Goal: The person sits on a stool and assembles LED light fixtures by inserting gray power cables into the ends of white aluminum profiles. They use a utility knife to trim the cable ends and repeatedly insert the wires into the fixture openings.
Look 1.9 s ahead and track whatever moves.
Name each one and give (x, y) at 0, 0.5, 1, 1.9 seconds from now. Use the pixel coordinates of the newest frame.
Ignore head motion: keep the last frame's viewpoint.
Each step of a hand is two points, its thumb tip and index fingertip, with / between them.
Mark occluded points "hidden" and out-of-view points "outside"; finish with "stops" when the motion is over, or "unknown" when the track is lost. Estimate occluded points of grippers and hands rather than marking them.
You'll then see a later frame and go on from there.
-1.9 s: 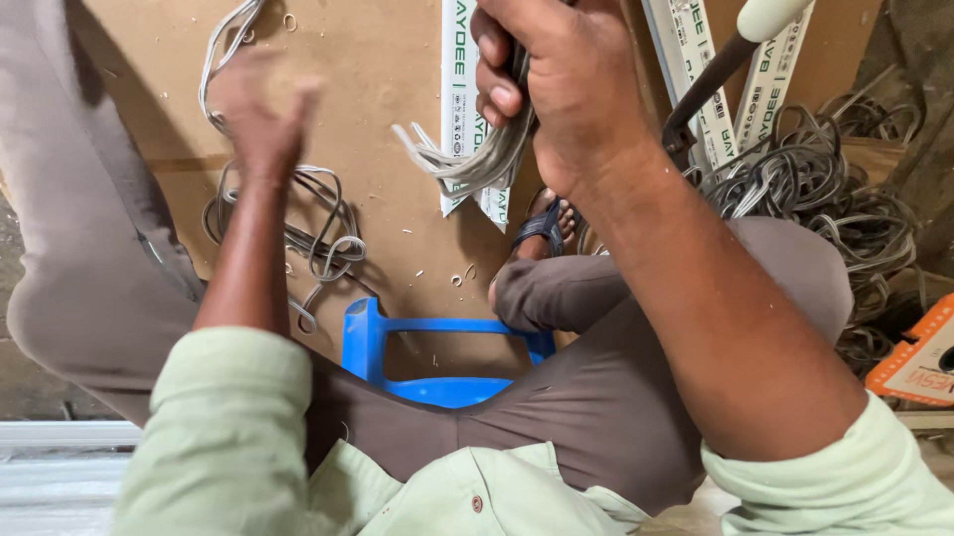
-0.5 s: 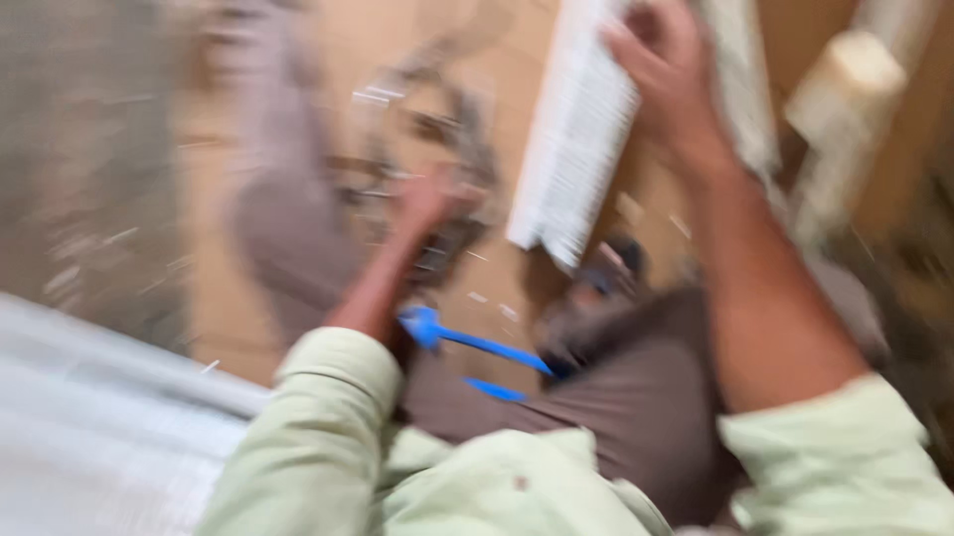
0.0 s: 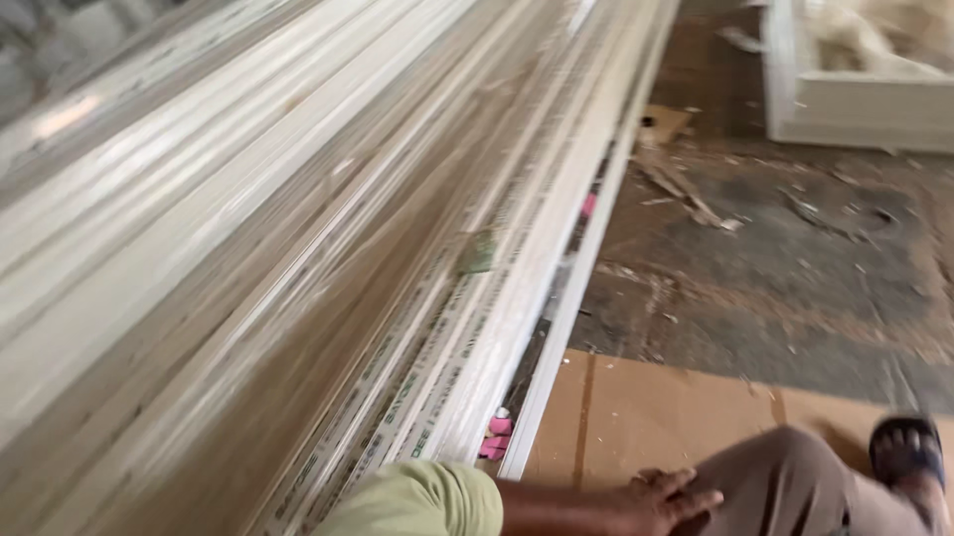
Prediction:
left hand: outside/(737, 498) outside/(753, 499) outside outside

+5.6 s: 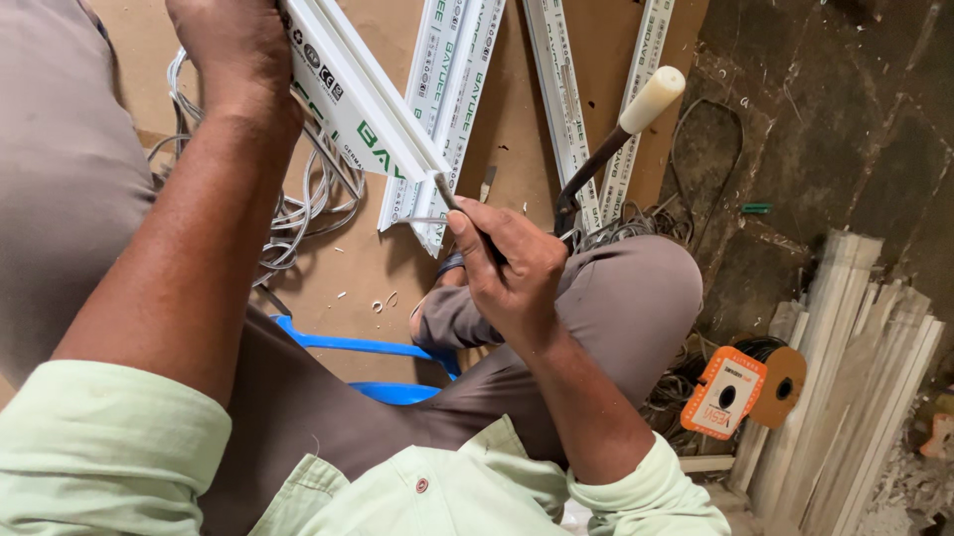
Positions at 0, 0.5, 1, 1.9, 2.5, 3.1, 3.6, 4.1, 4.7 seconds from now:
white profile with green lettering: hidden hidden (366, 115) (416, 115) (410, 149) (424, 170) (442, 179) (490, 149) (505, 117)
gray cable strip: (455, 205) (451, 195) (429, 195) (408, 264) (389, 323) (433, 229) (440, 183) (449, 125) (490, 37)
gray cable strip: hidden hidden hidden hidden (385, 48) (410, 48) (423, 48) outside (467, 20)
right hand: (455, 217)/(459, 198) (449, 201)/(455, 189) (440, 220)/(440, 212) (446, 194)/(423, 182) (449, 409)/(397, 313) (519, 55)/outside outside (533, 70)/(488, 15) (559, 55)/(501, 16)

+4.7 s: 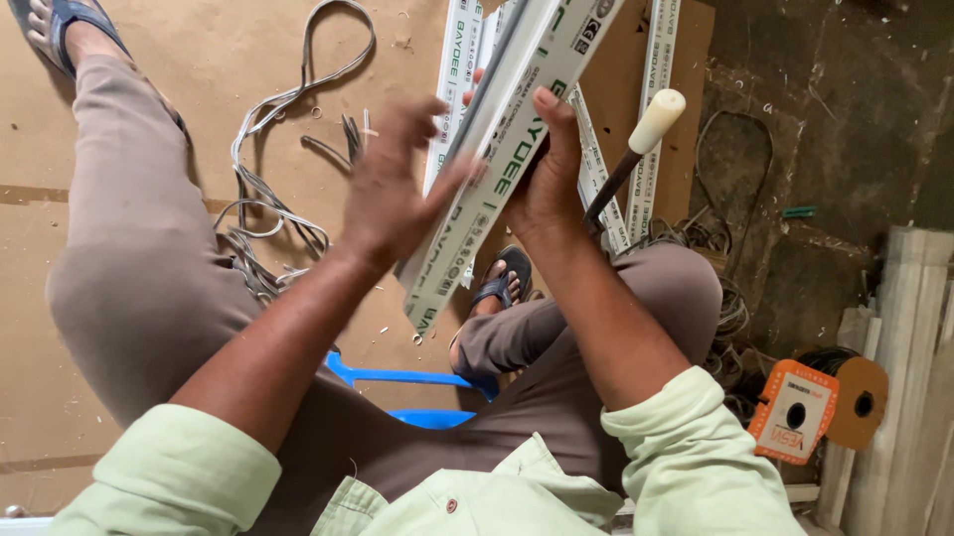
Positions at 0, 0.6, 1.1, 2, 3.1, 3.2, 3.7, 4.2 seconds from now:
white profile with green lettering: (499, 156) (349, 147) (212, 107) (191, 96) (189, 97) (192, 94) stops
gray cable strip: (463, 79) (498, 100) (412, 255) (371, 272) (351, 272) (353, 271) (353, 260) (356, 255)
left hand: (478, 171)/(443, 113) (330, 71)/(339, 35) outside outside outside outside outside outside
right hand: (544, 97)/(494, 71) (514, 139)/(525, 54) (428, 246)/(403, 244) (380, 274)/(372, 288) (381, 286)/(364, 287) (384, 284)/(367, 285) (384, 272)/(370, 275) (385, 272)/(368, 271)

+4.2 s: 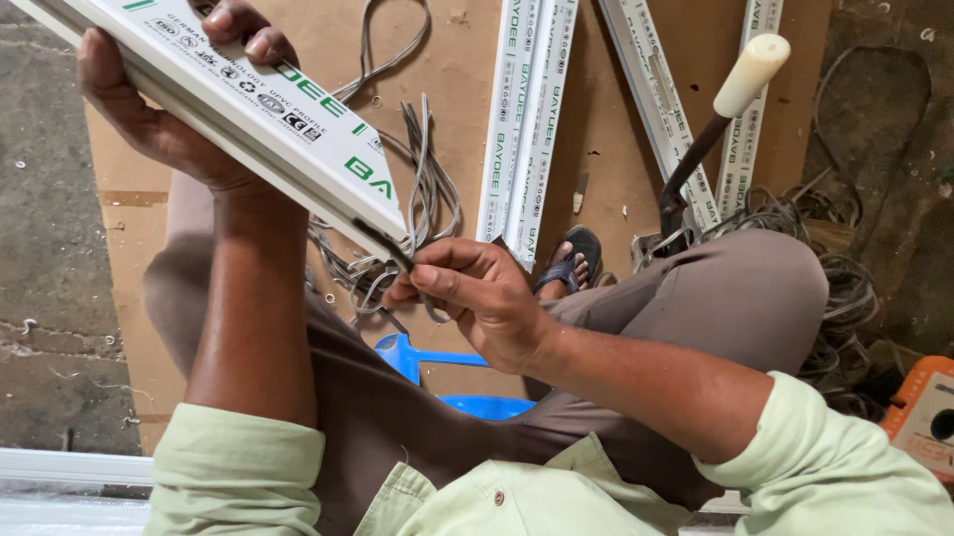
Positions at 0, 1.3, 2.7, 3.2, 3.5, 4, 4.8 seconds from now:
white profile with green lettering: (253, 107) (506, 197) (460, 259) (485, 198) (482, 127) (475, 117) (476, 117)
gray cable strip: (400, 256) (529, 367) (391, 221) hidden hidden hidden hidden
left hand: (92, 46)/(167, 20) (517, 395)/(517, 351) outside (457, 154)/(417, 101) (483, 160)/(442, 98) (476, 153)/(440, 118) (441, 156)/(419, 140)
right hand: (428, 273)/(413, 271) (489, 99)/(418, 103) (442, 164)/(374, 185) (504, 127)/(529, 101) (723, 20)/(705, 44) (802, 56)/(744, 83) (812, 73)/(718, 108)

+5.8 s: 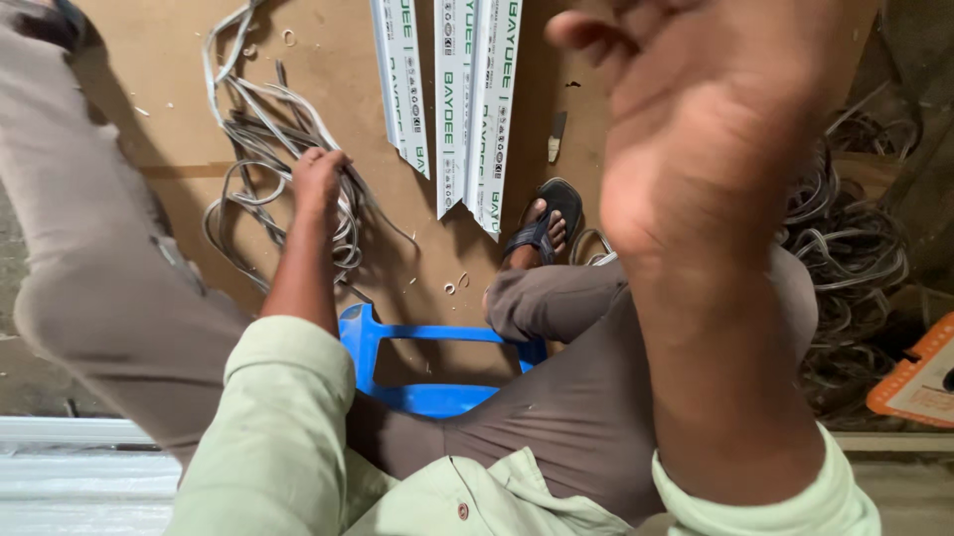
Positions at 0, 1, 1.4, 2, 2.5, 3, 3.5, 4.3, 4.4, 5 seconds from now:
white profile with green lettering: (458, 104) (458, 104) (479, 89) (181, 132) (115, 147) (118, 147) (123, 141) (125, 142) (125, 143) (133, 148)
bundle of gray cable strips: (306, 156) (325, 225) stops
gray cable strip: hidden (597, 185) (636, 104) (514, 135) (315, 277) (326, 277) (327, 277) (333, 274) (334, 274) (333, 260)
gray cable strip: hidden hidden hidden (664, 146) (407, 337) (414, 324) (418, 327) (424, 320) (425, 320) (423, 305)
left hand: (350, 135)/(348, 141) (509, 131)/(466, 97) (515, 141)/(478, 104) (126, 63)/(145, 24) (58, 74)/(36, 45) (77, 77)/(79, 48) (81, 80)/(85, 43) (89, 81)/(98, 44) (90, 82)/(100, 45) (104, 79)/(107, 48)
right hand: (759, 47)/(582, 124) outside/(750, 91) outside (531, 135)/(493, 113) (335, 302)/(346, 296) (340, 296)/(348, 287) (344, 301)/(353, 291) (351, 298)/(357, 288) (352, 297)/(357, 288) (352, 282)/(359, 276)

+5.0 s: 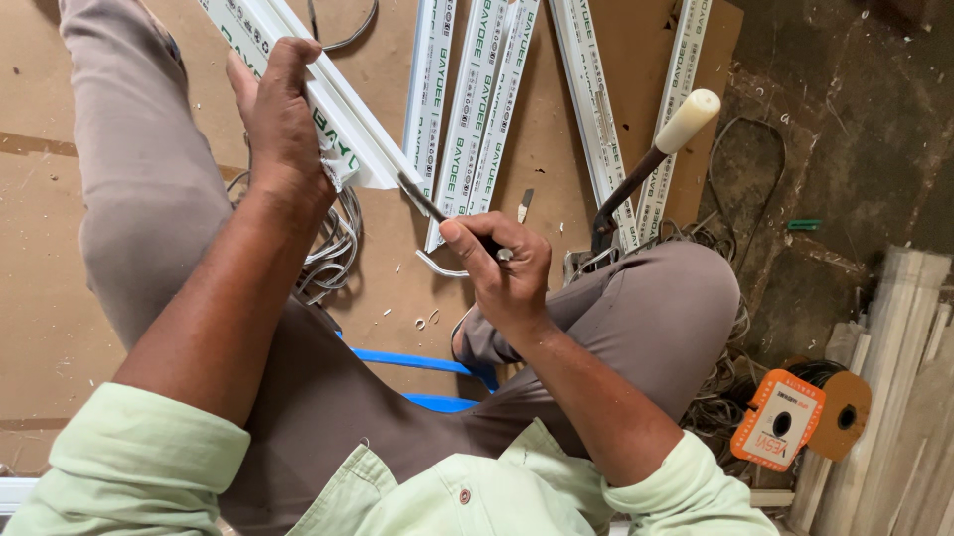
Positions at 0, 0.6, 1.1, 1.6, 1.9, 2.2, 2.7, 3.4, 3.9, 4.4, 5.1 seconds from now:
white profile with green lettering: (320, 92) (342, 103) (372, 134) (416, 140) (438, 146) (415, 127) (426, 149) (383, 134) (330, 117) (299, 136) (255, 164)
gray cable strip: (437, 214) (434, 222) (399, 262) (428, 222) (425, 214) (420, 201) (445, 149) hidden hidden hidden hidden
gray cable strip: (504, 256) (505, 233) (517, 175) (467, 161) (511, 107) (579, 22) (480, 114) (507, 214) (412, 257) (402, 209) (377, 205)
left hand: (303, 45)/(279, 31) (345, 64)/(288, 26) (347, 41)/(373, 33) (400, 79)/(416, 59) (428, 111)/(424, 77) (404, 87)/(397, 50) (425, 108)/(414, 70) (364, 83)/(386, 76) (286, 59)/(339, 44) unknown
right hand: (451, 232)/(450, 232) (481, 196)/(449, 201) (437, 305)/(400, 258) (467, 121)/(448, 81) unknown

